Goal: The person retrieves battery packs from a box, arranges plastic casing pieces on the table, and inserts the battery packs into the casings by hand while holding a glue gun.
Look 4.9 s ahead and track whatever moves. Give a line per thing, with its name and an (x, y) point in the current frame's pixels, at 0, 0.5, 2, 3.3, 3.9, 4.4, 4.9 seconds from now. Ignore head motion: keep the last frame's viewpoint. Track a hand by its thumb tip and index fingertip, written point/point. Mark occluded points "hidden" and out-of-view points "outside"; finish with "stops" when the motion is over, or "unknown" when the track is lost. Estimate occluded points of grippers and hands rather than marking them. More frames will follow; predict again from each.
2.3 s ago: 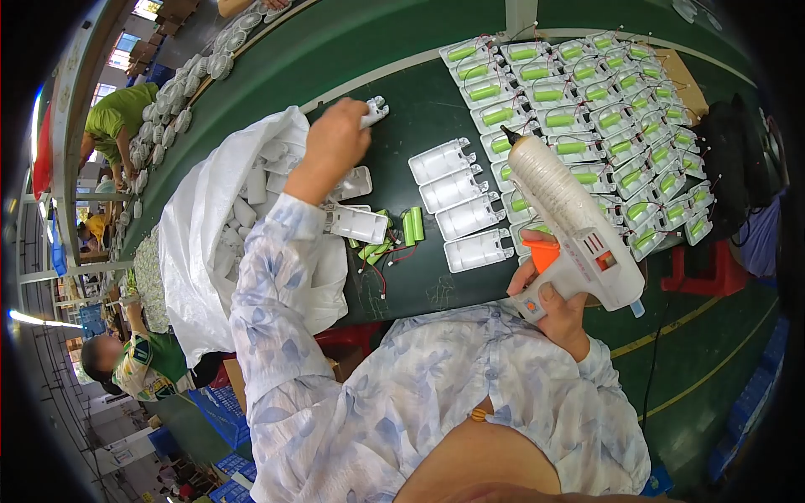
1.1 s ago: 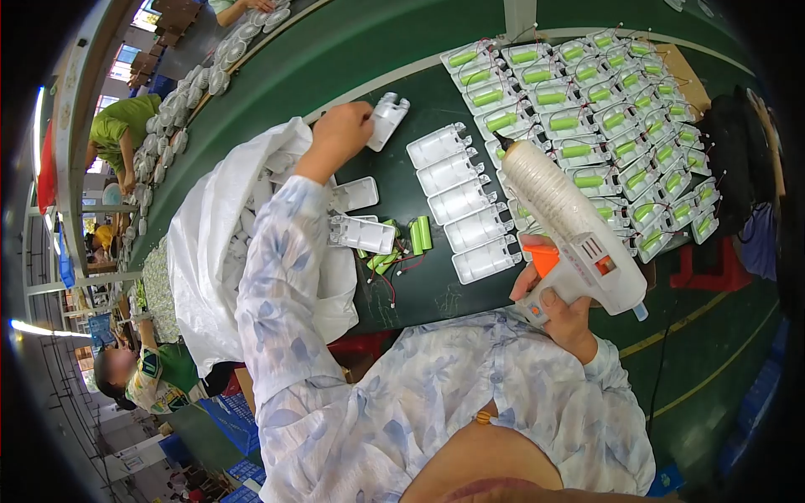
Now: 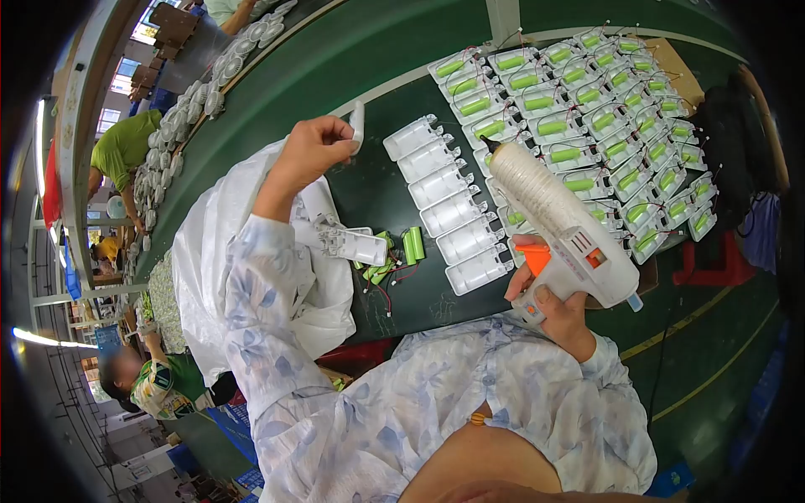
white hot glue gun with orange trigger: (566, 231) (569, 230) (570, 238) (607, 175) (598, 130) (535, 35) (452, 22)
white plastic casing: (426, 160) (426, 160) (426, 160) (426, 160) (441, 178) stops
white plastic casing: (411, 138) (411, 138) (411, 138) (411, 138) (430, 152) stops
white plastic casing: (357, 127) (400, 118) (401, 117) (401, 117) (422, 128) stops
white plastic casing: (358, 248) (358, 248) (347, 172) (347, 125) (416, 105) (409, 106) (409, 106)
white plastic casing: hidden hidden (337, 145) (341, 111) (415, 83) (408, 87) (408, 87)
white plastic casing: (439, 186) (439, 186) (439, 186) (439, 186) (450, 206) stops
white plastic casing: (452, 214) (452, 214) (452, 214) (452, 214) (460, 235) stops
white plastic casing: (468, 241) (468, 241) (468, 241) (468, 241) (471, 264) stops
white plastic casing: (478, 270) (478, 270) (478, 270) (478, 270) (481, 294) stops
green battery pack with wire: hidden hidden (373, 236) (373, 236) (373, 236) (373, 236) (367, 179)
left hand: (353, 146)/(352, 142) (366, 134)/(378, 126) (326, 163)/(325, 160) (323, 128)/(328, 121) (394, 96)/(400, 90) (358, 161)/(360, 158) (356, 189)/(367, 172)
right hand: (535, 288)/(528, 240) (536, 289)/(527, 238) (537, 300)/(527, 241) (582, 255)/(567, 183) (586, 207)/(565, 143) (579, 89)/(521, 69) (463, 64)/(454, 69)

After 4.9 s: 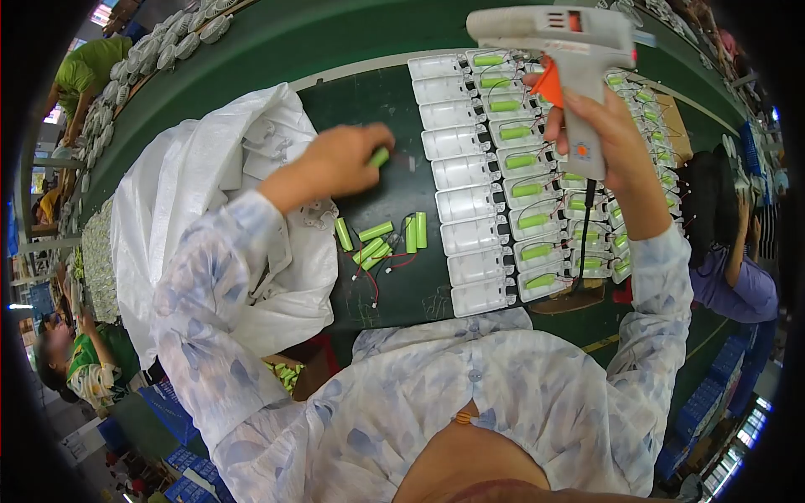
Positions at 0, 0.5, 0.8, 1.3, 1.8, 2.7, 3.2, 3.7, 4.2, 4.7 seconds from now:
white hot glue gun with orange trigger: (569, 44) (505, 52) (492, 53) (490, 55) (514, 58) (515, 53) (520, 62) (522, 72) (509, 82) (520, 82)
green battery pack with wire: (379, 157) (372, 134) (368, 122) (363, 102) (425, 59) (430, 66) stops
green battery pack with wire: (421, 230) (421, 230) (421, 230) (421, 230) (421, 230) (421, 230) (399, 175) (374, 119) (358, 118) hidden
green battery pack with wire: (411, 235) (411, 235) (411, 235) (411, 235) (411, 235) (411, 235) (414, 202) (416, 166) (411, 162) (411, 162)
left hand: (368, 166)/(382, 150) (363, 117)/(369, 90) (362, 100)/(367, 85) (364, 91)/(359, 88) (431, 38)/(425, 38) (404, 187)/(391, 174) (423, 238)/(419, 219) (371, 108)/(376, 105) (355, 112)/(350, 109) (370, 113)/(370, 106)
right hand: (568, 90)/(540, 82) (504, 86)/(498, 93) (492, 88)/(489, 96) (492, 94)/(489, 101) (513, 91)/(501, 96) (514, 86)/(499, 95) (516, 96)/(505, 111) (525, 110)/(507, 115) (514, 124)/(507, 129) (523, 120)/(506, 125)

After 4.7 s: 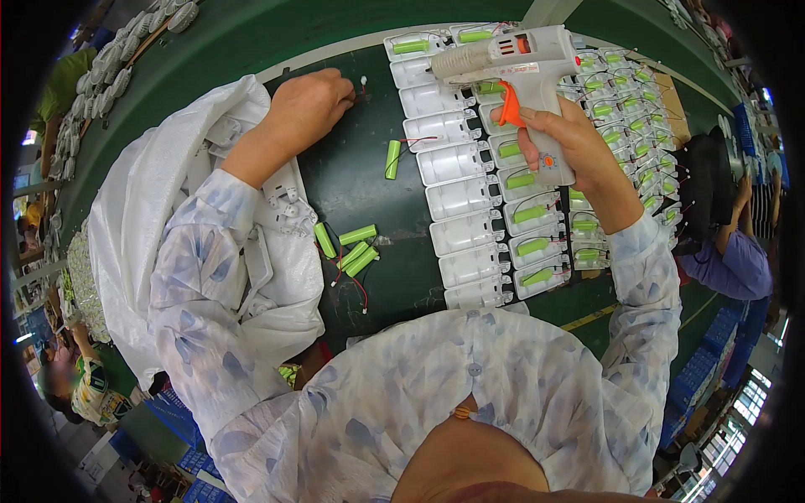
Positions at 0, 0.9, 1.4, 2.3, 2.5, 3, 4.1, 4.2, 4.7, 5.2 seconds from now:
white hot glue gun with orange trigger: (517, 64) (538, 74) (527, 61) (518, 73) (516, 70) (517, 100) (550, 112) (547, 107) (543, 118) (556, 127)
green battery pack with wire: (392, 160) (392, 160) (392, 160) (371, 149) (371, 148) (371, 116) (428, 101) stops
green battery pack with wire: (357, 234) (357, 234) (357, 234) (357, 234) (357, 234) (357, 234) (357, 234) (357, 234) (364, 203) (373, 167)
left hand: (344, 103)/(343, 95) (436, 64)/(441, 55) (409, 163)/(377, 139) (376, 130)/(371, 124) (375, 129)/(371, 123) (373, 93)/(371, 90) (431, 70)/(435, 65) (416, 97)/(408, 90) (356, 236)/(358, 229) (381, 154)/(376, 151)
right hand: (522, 108)/(500, 112) (539, 123)/(518, 125) (525, 104)/(509, 113) (521, 120)/(506, 122) (517, 118)/(503, 121) (523, 156)/(512, 157) (548, 166)/(530, 164) (545, 161)/(528, 162) (539, 170)/(530, 178) (555, 178)/(530, 170)

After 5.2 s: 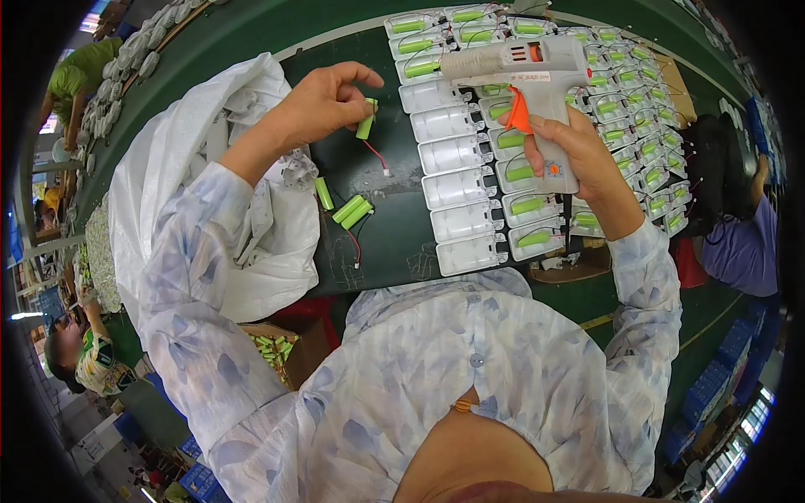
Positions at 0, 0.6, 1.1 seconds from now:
white hot glue gun with orange trigger: (528, 70) (514, 90) (516, 92)
right hand: (531, 115)/(511, 115) (521, 140)/(508, 143) (522, 141)/(513, 151)

